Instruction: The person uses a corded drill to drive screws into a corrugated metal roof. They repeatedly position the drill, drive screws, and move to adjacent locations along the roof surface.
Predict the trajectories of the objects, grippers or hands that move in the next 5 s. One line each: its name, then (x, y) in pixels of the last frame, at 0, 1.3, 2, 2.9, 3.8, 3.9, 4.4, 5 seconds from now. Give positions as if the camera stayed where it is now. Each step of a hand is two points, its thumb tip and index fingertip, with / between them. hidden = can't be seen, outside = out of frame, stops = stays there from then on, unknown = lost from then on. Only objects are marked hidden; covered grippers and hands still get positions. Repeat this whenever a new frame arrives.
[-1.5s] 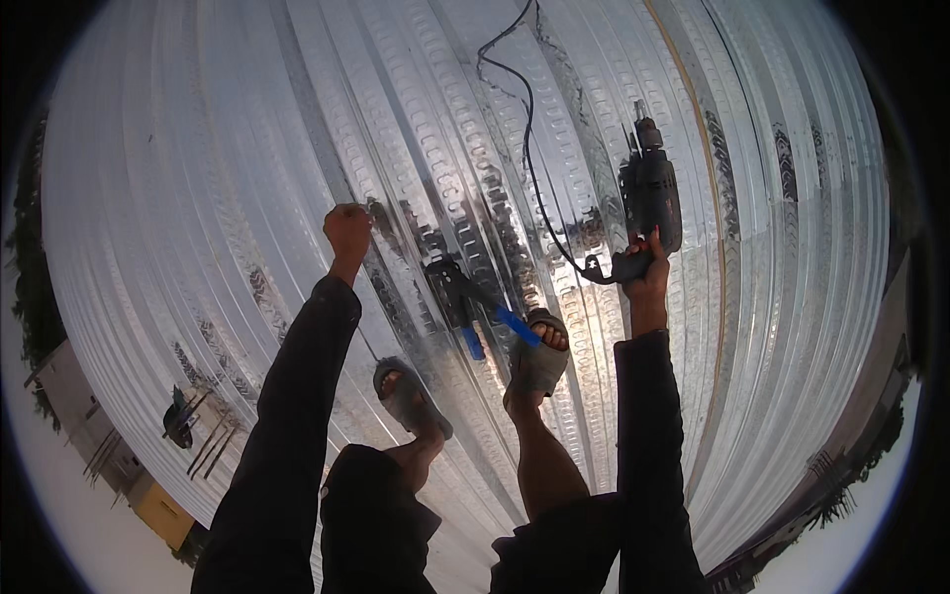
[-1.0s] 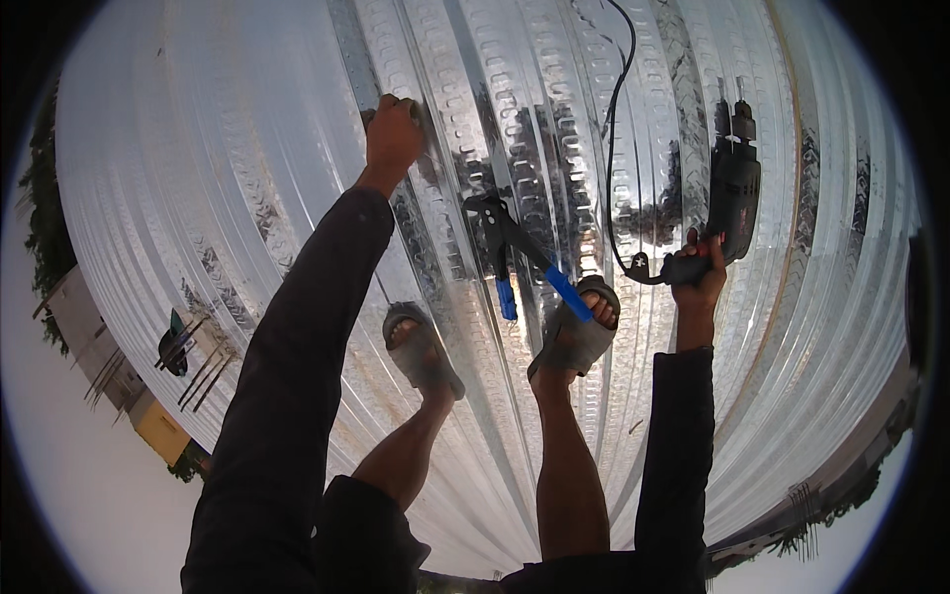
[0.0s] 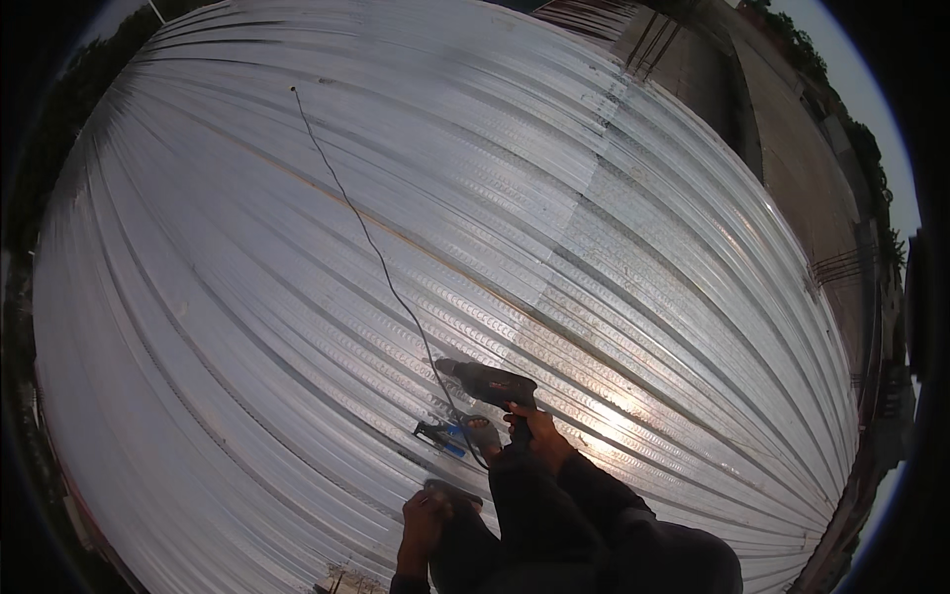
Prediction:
dark corded electric drill: (496, 386) (464, 197) (476, 109) (565, 91) (490, 120) (498, 123) (520, 135) (455, 169)
small metal screw: hidden hidden (385, 181) (466, 131) (415, 169) hidden hidden hidden
left hand: (440, 499)/(439, 492) (340, 267)/(344, 266) (373, 171)/(378, 177) (460, 127)/(463, 133) (414, 167)/(417, 182) (428, 198)/(426, 208) (407, 237)/(402, 242) (306, 226)/(308, 232)
right hand: (511, 405)/(506, 406) (486, 235)/(502, 216) (494, 126)/(518, 124) (607, 95)/(603, 107) (501, 119)/(494, 137) (509, 119)/(501, 137) (533, 125)/(525, 143) (460, 172)/(460, 182)

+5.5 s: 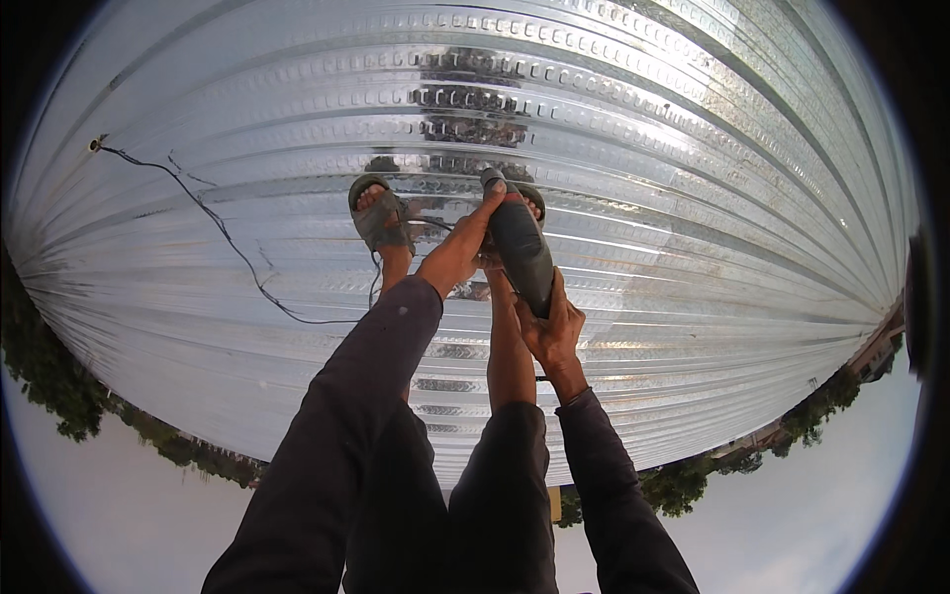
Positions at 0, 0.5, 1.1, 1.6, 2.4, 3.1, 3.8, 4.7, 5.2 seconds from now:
dark corded electric drill: (520, 244) (492, 239) (484, 235) (553, 219) (536, 248) (533, 265) (494, 245) (492, 268) (489, 240)
small metal screw: hidden hidden hidden hidden (457, 180) (470, 188) (466, 155) (464, 176) (472, 160)
left hand: (498, 190)/(515, 218) (478, 192)/(498, 206) (465, 192)/(492, 203) (531, 181)/(524, 207) (445, 171)/(458, 168) (468, 172)/(478, 183) (461, 175)/(477, 179) (462, 169)/(465, 175) (470, 165)/(473, 170)
right hand: (521, 300)/(553, 265) (512, 293)/(529, 255) (502, 287)/(518, 237) (555, 278)/(550, 268) (556, 321)/(542, 290) (534, 349)/(535, 319) (512, 303)/(526, 256) (526, 335)/(533, 284) (524, 302)/(526, 251)

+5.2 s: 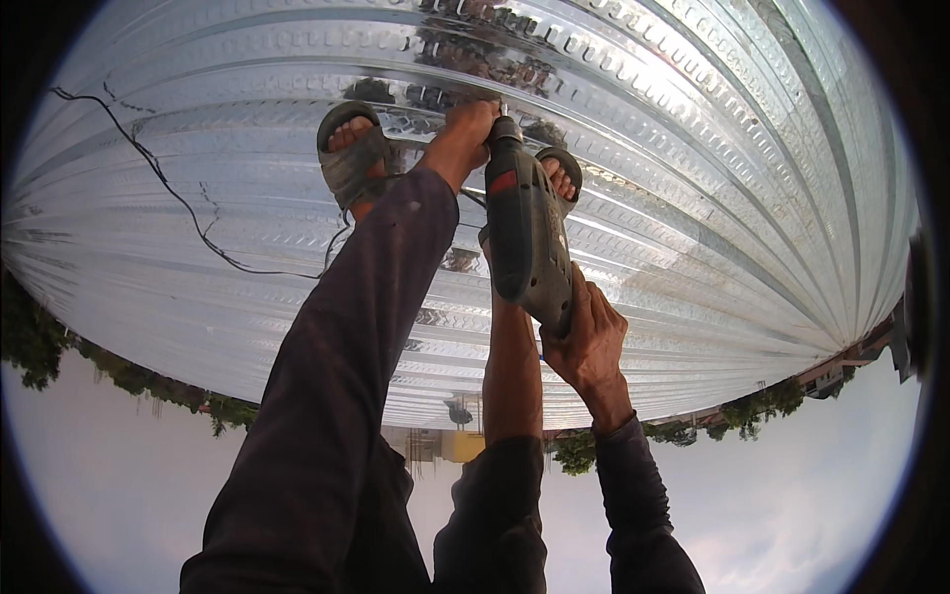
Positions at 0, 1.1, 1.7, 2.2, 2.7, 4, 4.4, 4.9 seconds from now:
dark corded electric drill: (525, 230) (527, 221) (527, 210) (540, 183) (529, 185) (232, 311) (214, 286) (237, 240)
small metal screw: hidden hidden hidden hidden hidden (237, 157) (259, 151) (265, 111)
left hand: (497, 110)/(499, 118) (551, 249)/(532, 276) (549, 241)/(540, 249) (573, 201)/(559, 200) (542, 206)/(549, 224) (214, 147)/(219, 129) (238, 139)/(245, 128) (252, 102)/(259, 96)
right hand: (553, 321)/(575, 261) (546, 301)/(572, 282) (549, 303)/(579, 288) (608, 276)/(617, 256) (596, 265)/(601, 241) (301, 487)/(272, 437) (247, 429)/(208, 360) (252, 376)/(243, 286)

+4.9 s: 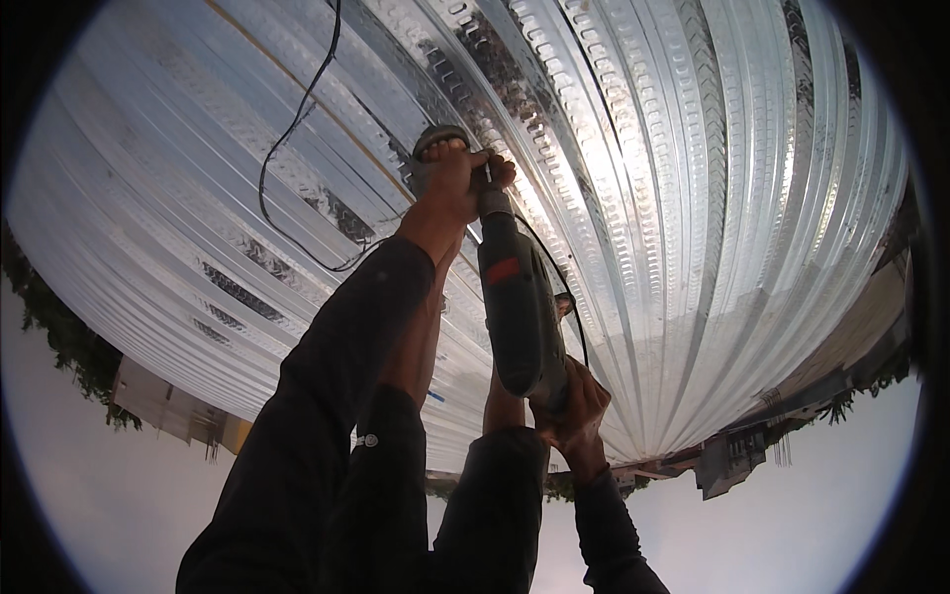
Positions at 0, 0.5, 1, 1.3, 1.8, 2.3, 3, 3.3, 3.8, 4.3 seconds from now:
dark corded electric drill: (520, 309) (515, 289) (500, 207) (501, 205) (490, 178) (486, 170) (490, 170) (496, 172) stops
left hand: (483, 152)/(487, 151) (479, 138)/(492, 148) (471, 140)/(476, 148) (466, 141)/(470, 149) (521, 196)/(477, 176) (510, 186)/(483, 169) (506, 181)/(489, 164) (503, 182)/(506, 173) stops
right hand: (528, 398)/(564, 357) (527, 375)/(558, 338) (513, 283)/(535, 244) (518, 281)/(536, 241) (514, 260)/(528, 250) (507, 255)/(535, 247) (516, 254)/(542, 191) (521, 248)/(542, 193) (540, 251)/(558, 240) (537, 244)/(550, 206)

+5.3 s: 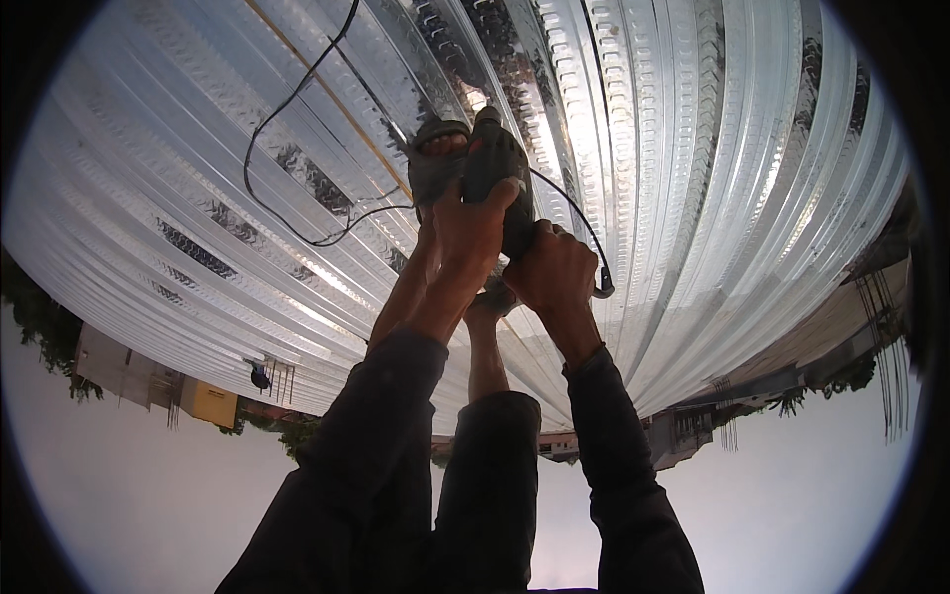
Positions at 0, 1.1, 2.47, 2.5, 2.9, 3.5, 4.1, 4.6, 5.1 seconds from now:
dark corded electric drill: (497, 175) (501, 281) (32, 328) (28, 312) hidden (42, 193) (45, 247) hidden hidden
small metal screw: hidden hidden (89, 143) (89, 143) (89, 143) (87, 148) (82, 127) (78, 94) hidden
left hand: (514, 184)/(493, 176) (491, 298)/(500, 275) (189, 333)/(192, 328) (184, 327)/(187, 322) (84, 223)/(91, 220) (95, 142)/(93, 140) (85, 137)/(93, 133) (75, 86)/(81, 86) unknown
right hand: (522, 263)/(539, 249) (552, 336)/(550, 309) (59, 402)/(51, 371) (54, 386)/(50, 360) unknown

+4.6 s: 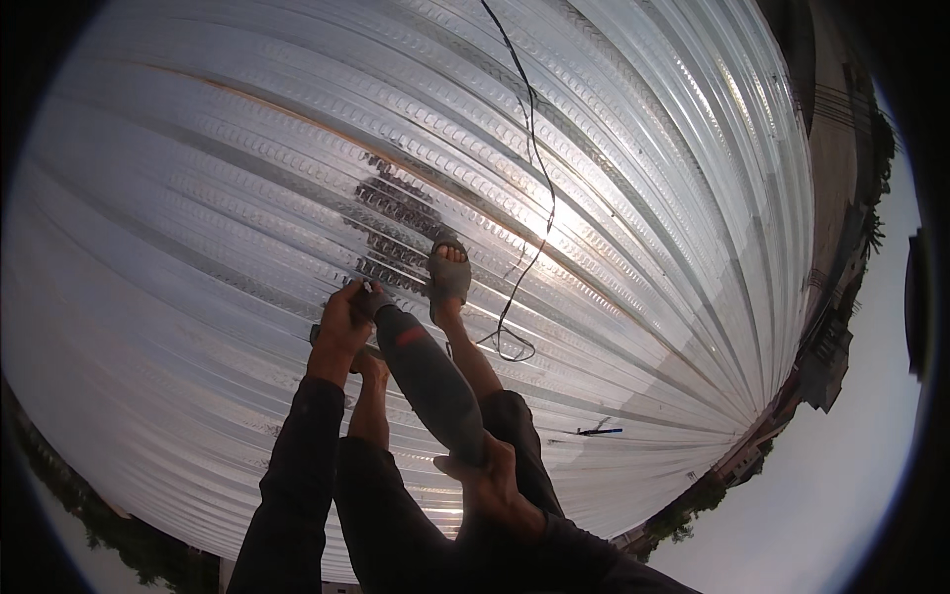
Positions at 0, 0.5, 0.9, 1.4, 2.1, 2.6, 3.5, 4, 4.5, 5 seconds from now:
dark corded electric drill: (429, 380) (540, 270) (525, 188) (500, 153) (492, 134) (500, 114) (505, 104) (503, 107) (496, 107) (507, 108)
small metal screw: (367, 287) (450, 184) (452, 141) (472, 123) (470, 106) hidden hidden hidden hidden hidden
left hand: (356, 281)/(366, 280) (437, 177)/(446, 180) (451, 131)/(452, 138) (468, 121)/(475, 132) (479, 109)/(485, 125) (522, 115)/(489, 116) (523, 102)/(505, 116) (512, 110)/(496, 116) (506, 111)/(487, 118) (515, 106)/(491, 111)
right hand: (437, 462)/(447, 436) (541, 357)/(546, 345) (537, 259)/(540, 253) (505, 201)/(526, 173) (512, 184)/(529, 159) (519, 158)/(526, 159) (538, 146)/(541, 142) (538, 139)/(539, 135) (527, 145)/(534, 138) (547, 137)/(544, 126)

